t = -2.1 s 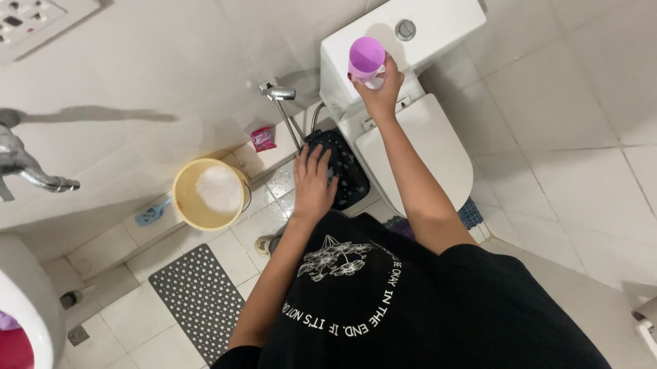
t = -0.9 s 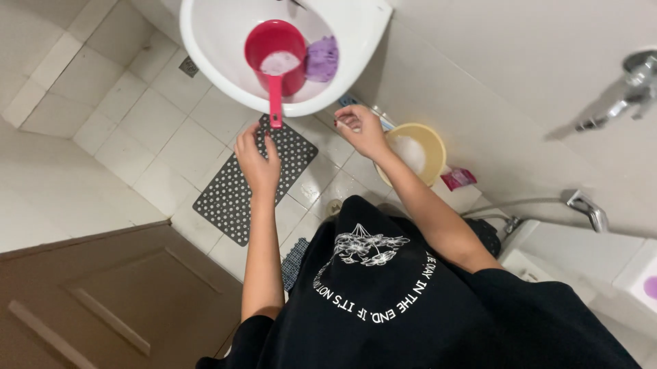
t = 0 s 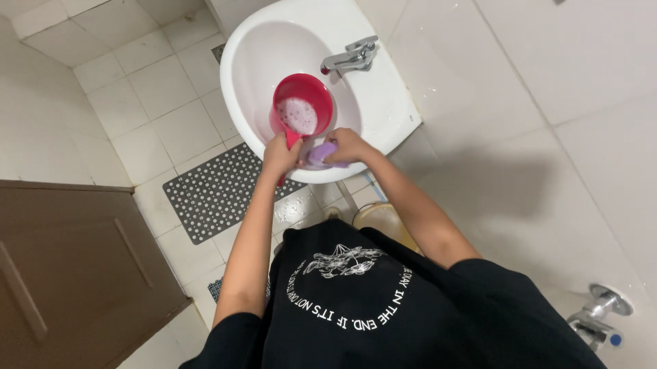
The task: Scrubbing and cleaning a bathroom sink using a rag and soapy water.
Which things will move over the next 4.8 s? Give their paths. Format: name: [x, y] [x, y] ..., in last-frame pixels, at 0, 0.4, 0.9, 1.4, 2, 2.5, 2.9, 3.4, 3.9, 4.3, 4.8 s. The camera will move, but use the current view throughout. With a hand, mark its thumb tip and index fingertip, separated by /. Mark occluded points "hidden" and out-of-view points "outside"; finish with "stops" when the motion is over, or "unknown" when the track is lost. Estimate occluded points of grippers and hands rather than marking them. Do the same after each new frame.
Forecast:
red plastic water dipper: [302, 107] [298, 108] [293, 111] [294, 100] [296, 77] [287, 71] [277, 71] [207, 69] [162, 78] [155, 89] [154, 81]
purple cleaning rag: [324, 155] [292, 96] [290, 108] [363, 72] [357, 74] [370, 85] [331, 124] [281, 140] [273, 117] [215, 80] [204, 74]
left hand: [302, 137]/[290, 143] [296, 151]/[285, 149] [295, 159]/[286, 159] [292, 153]/[283, 160] [289, 145]/[283, 155] [282, 140]/[278, 150] [274, 139]/[270, 149] [230, 141]/[232, 148] [210, 151]/[213, 158] [206, 163]/[209, 173] [211, 157]/[214, 166]
right hand: [328, 160]/[329, 144] [313, 127]/[309, 103] [304, 119]/[301, 115] [366, 95]/[370, 73] [361, 116]/[367, 91] [371, 128]/[372, 103] [339, 149]/[335, 133] [298, 193]/[306, 166] [317, 159]/[319, 146] [240, 111]/[251, 88] [253, 123]/[265, 112]

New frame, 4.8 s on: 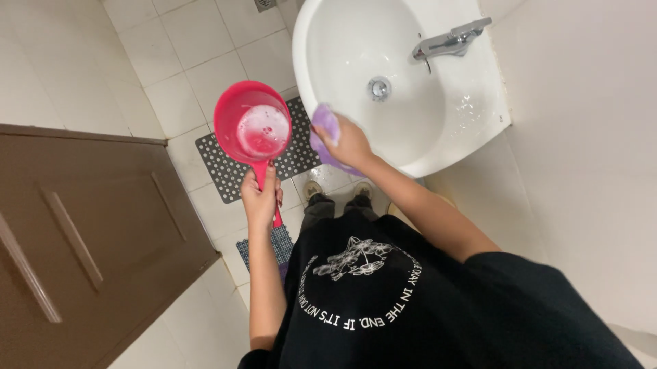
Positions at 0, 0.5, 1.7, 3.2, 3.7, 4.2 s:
red plastic water dipper: [253, 124] [251, 136] [248, 129] [246, 126] [245, 129] [228, 135]
purple cleaning rag: [326, 135] [313, 81] [333, 119] [364, 98] [296, 94] [370, 164]
left hand: [271, 166]/[272, 175] [265, 173]/[265, 183] [264, 167]/[264, 176] [261, 171]/[259, 175] [261, 172]/[259, 174] [252, 176]/[250, 181]
right hand: [316, 129]/[327, 114] [305, 70]/[325, 53] [334, 121]/[331, 105] [345, 112]/[349, 81] [290, 100]/[293, 74] [371, 183]/[349, 158]

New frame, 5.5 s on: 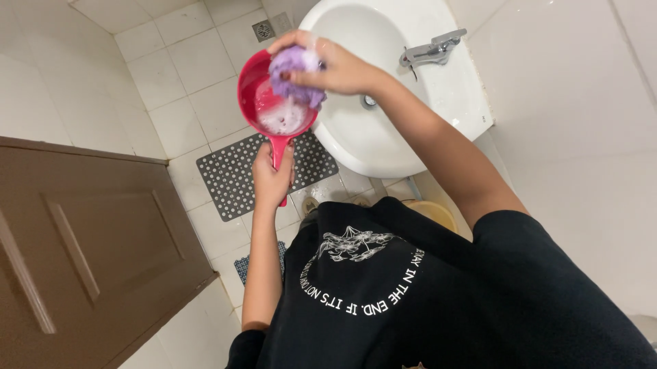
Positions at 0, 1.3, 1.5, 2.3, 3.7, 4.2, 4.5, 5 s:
red plastic water dipper: [275, 98] [274, 102] [266, 117] [257, 121] [252, 125] [252, 117] [252, 124] [252, 130]
purple cleaning rag: [297, 76] [336, 48] [310, 105] [308, 88] outside outside [373, 35] [435, 15]
left hand: [290, 145]/[287, 152] [284, 147]/[284, 150] [276, 155]/[276, 162] [270, 157]/[271, 164] [271, 158]/[273, 165] [271, 154]/[273, 161] [274, 160]/[276, 169] [273, 165]/[277, 172]
right hand: [292, 78]/[277, 47] [338, 35]/[327, 41] [301, 121]/[301, 103] [302, 103]/[295, 86] outside [387, 16]/outside [376, 50]/[361, 21] [445, 15]/[432, 3]

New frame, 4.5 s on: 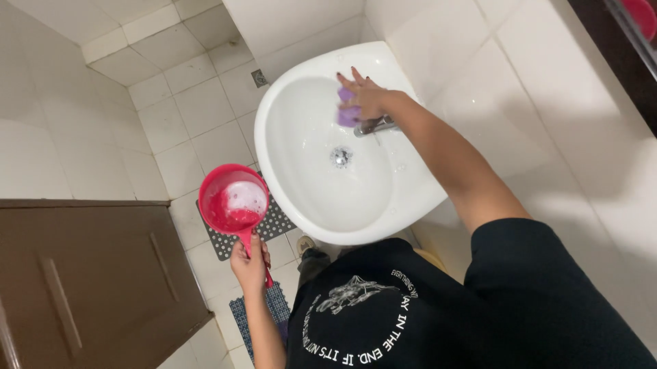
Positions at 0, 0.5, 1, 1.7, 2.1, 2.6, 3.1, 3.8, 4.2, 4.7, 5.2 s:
red plastic water dipper: [233, 201] [232, 209] [232, 210] [231, 214] [216, 221] [225, 218] [227, 211] [213, 228] [228, 216] [248, 189] [276, 157]
purple cleaning rag: [348, 107] [401, 95] [381, 109] [365, 136] [374, 135] [409, 195] [362, 214] [297, 181] [324, 213] [318, 183] [332, 163]
left hand: [255, 234]/[258, 242] [254, 242]/[259, 247] [256, 244]/[260, 250] [255, 245]/[260, 253] [244, 252]/[251, 260] [254, 251]/[259, 256] [254, 248]/[257, 253] [243, 257]/[249, 261] [251, 254]/[251, 257] [264, 243]/[256, 233] [270, 219]/[267, 200]
right hand: [351, 120]/[335, 94] [410, 95]/[398, 84] [379, 98]/[389, 98] [361, 137]/[370, 120] [382, 146]/[375, 118] [406, 208]/[415, 183] [361, 220]/[363, 209] [294, 193]/[300, 166] [322, 229]/[324, 201] [332, 169]/[311, 166] [338, 149]/[325, 145]

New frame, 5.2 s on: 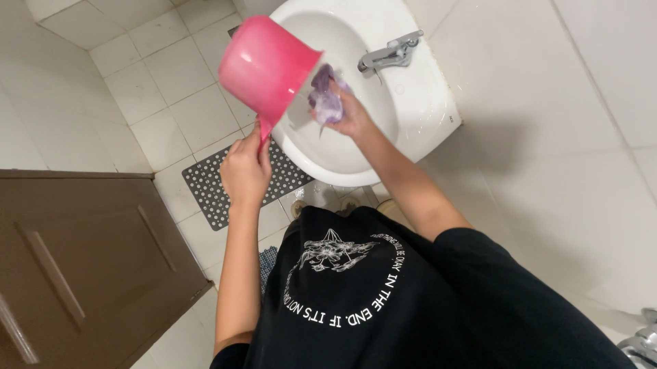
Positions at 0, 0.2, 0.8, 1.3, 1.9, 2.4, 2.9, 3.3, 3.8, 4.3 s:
red plastic water dipper: [269, 70] [223, 81] [196, 137] [198, 141] [218, 125] [225, 138] [228, 136] [222, 143] stops
purple cleaning rag: [326, 95] [323, 65] [364, 136] [305, 35] [294, 88] [355, 80] [314, 143] [344, 108] [338, 80] [329, 112]
left hand: [265, 141]/[261, 119] [251, 145]/[245, 132] [229, 181]/[225, 173] [229, 179]/[225, 174] [241, 164]/[240, 160] [244, 177]/[245, 174] [244, 181]/[244, 175] [242, 188]/[241, 183] stops
right hand: [333, 80]/[318, 77] [319, 46]/[313, 53] [362, 151]/[358, 129] [283, 54]/[297, 26] [288, 106]/[289, 75] [359, 99]/[354, 79] [315, 136]/[309, 127] [354, 89]/[336, 84] [325, 65]/[323, 64] [306, 107]/[317, 106]

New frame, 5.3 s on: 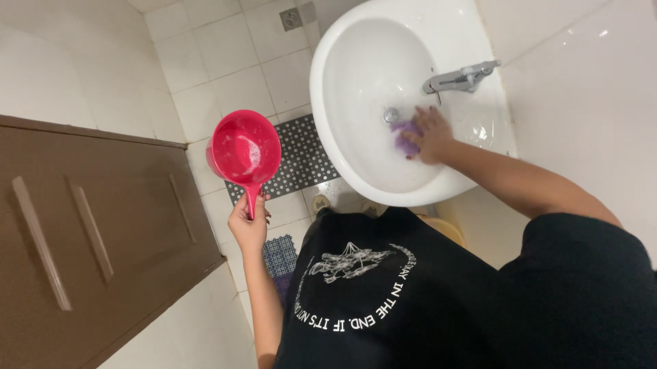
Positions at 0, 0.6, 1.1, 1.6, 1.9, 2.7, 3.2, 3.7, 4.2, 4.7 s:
red plastic water dipper: [244, 150] [244, 159] [308, 105] [391, 95] [385, 92] [373, 75] [414, 133] [489, 235] [467, 233] [467, 220]
purple cleaning rag: [407, 138] [391, 159] [387, 173] [399, 168] [393, 159] [394, 130] [418, 118] [444, 106] stops
left hand: [260, 195]/[259, 188] [262, 207]/[262, 202] [316, 171]/[317, 168] [383, 137]/[377, 136] [376, 138]/[365, 126] [365, 119]/[347, 94] [406, 197]/[398, 182] [448, 277]/[447, 254] [444, 277]/[441, 254] [422, 253]/[421, 234]
right hand: [402, 154]/[397, 126] [383, 171]/[380, 138] [396, 189]/[394, 164] [394, 182]/[420, 171] [421, 146]/[416, 164] [400, 144]/[403, 132] [440, 199]/[433, 185] [453, 254]/[447, 249] [467, 249]/[464, 249] [465, 239]/[459, 249]

